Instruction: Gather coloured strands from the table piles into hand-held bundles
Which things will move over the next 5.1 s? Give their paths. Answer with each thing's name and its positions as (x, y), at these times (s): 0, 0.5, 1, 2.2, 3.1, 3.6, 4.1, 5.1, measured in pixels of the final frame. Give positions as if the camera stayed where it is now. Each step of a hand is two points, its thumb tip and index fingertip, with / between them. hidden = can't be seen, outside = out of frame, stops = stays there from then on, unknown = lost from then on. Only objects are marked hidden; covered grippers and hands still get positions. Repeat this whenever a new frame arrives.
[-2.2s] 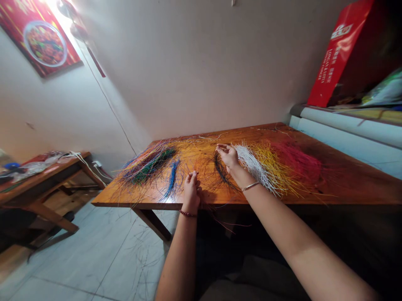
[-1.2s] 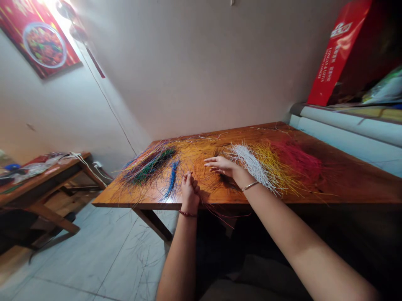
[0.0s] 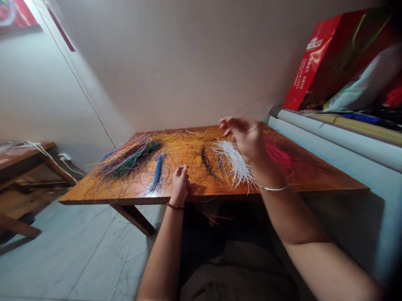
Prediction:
right hand: (226, 122)/(219, 125) (314, 135)/(319, 134) (292, 134)/(297, 136) (185, 166)/(185, 167) (190, 154)/(190, 156) unknown

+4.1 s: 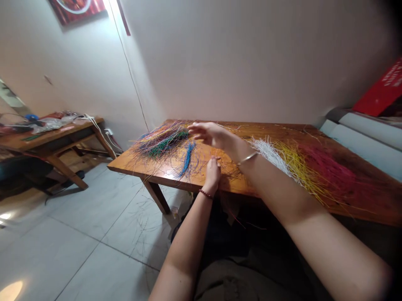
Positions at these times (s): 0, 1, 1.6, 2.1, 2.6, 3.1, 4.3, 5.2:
right hand: (196, 126)/(192, 132) (224, 149)/(221, 150) (222, 154)/(217, 152) (222, 153)/(218, 153) (222, 152)/(220, 153) (224, 149)/(222, 150) (224, 151)/(223, 153) (224, 148)/(219, 150)

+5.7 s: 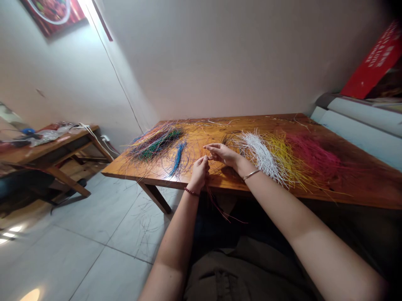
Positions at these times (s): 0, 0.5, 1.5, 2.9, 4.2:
left hand: (209, 156)/(211, 160) (208, 156)/(211, 159) (208, 156)/(207, 162) (204, 156)/(203, 160) (205, 156)/(204, 161)

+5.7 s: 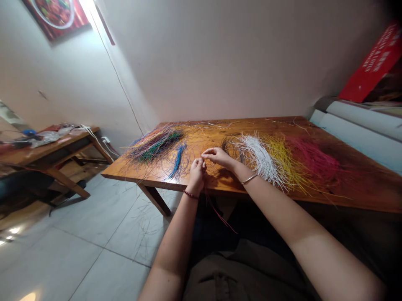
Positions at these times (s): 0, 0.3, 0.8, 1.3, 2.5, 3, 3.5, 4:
right hand: (203, 157)/(202, 157) (205, 151)/(206, 152) (204, 153)/(203, 155) (206, 151)/(207, 153) (205, 156)/(205, 156) (399, 92)/(385, 98) unknown

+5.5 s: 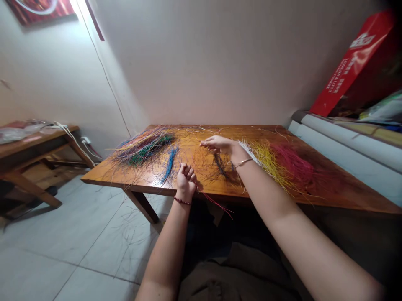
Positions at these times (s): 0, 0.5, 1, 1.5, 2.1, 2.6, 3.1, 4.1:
bundle of thin red and mixed strands: (202, 192) (200, 192) (201, 195) (202, 195) (202, 196) (201, 196) (201, 197) (203, 184)
single white strand: hidden hidden hidden (206, 145) (204, 143) (244, 118) hidden hidden
left hand: (184, 162)/(186, 169) (188, 162)/(191, 163) (195, 162)/(199, 161) (196, 162)/(199, 162) (197, 161)/(200, 162) (196, 162)/(200, 163) (196, 162)/(199, 162) (187, 161)/(191, 158)
right hand: (201, 145)/(204, 148) (199, 143)/(199, 148) (203, 147)/(201, 149) (207, 141)/(205, 144) (200, 150)/(197, 151) (230, 133)/(229, 135) unknown

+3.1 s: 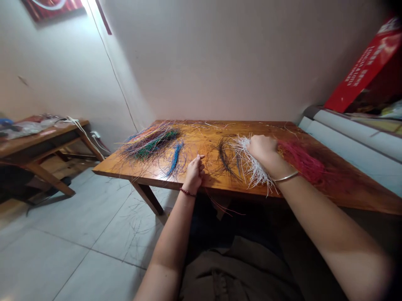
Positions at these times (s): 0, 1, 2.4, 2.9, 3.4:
bundle of thin red and mixed strands: (205, 191) (207, 178) (211, 160) (208, 161) (207, 162)
left hand: (200, 156)/(204, 157) (192, 155)/(196, 152) (213, 162)/(215, 164) stops

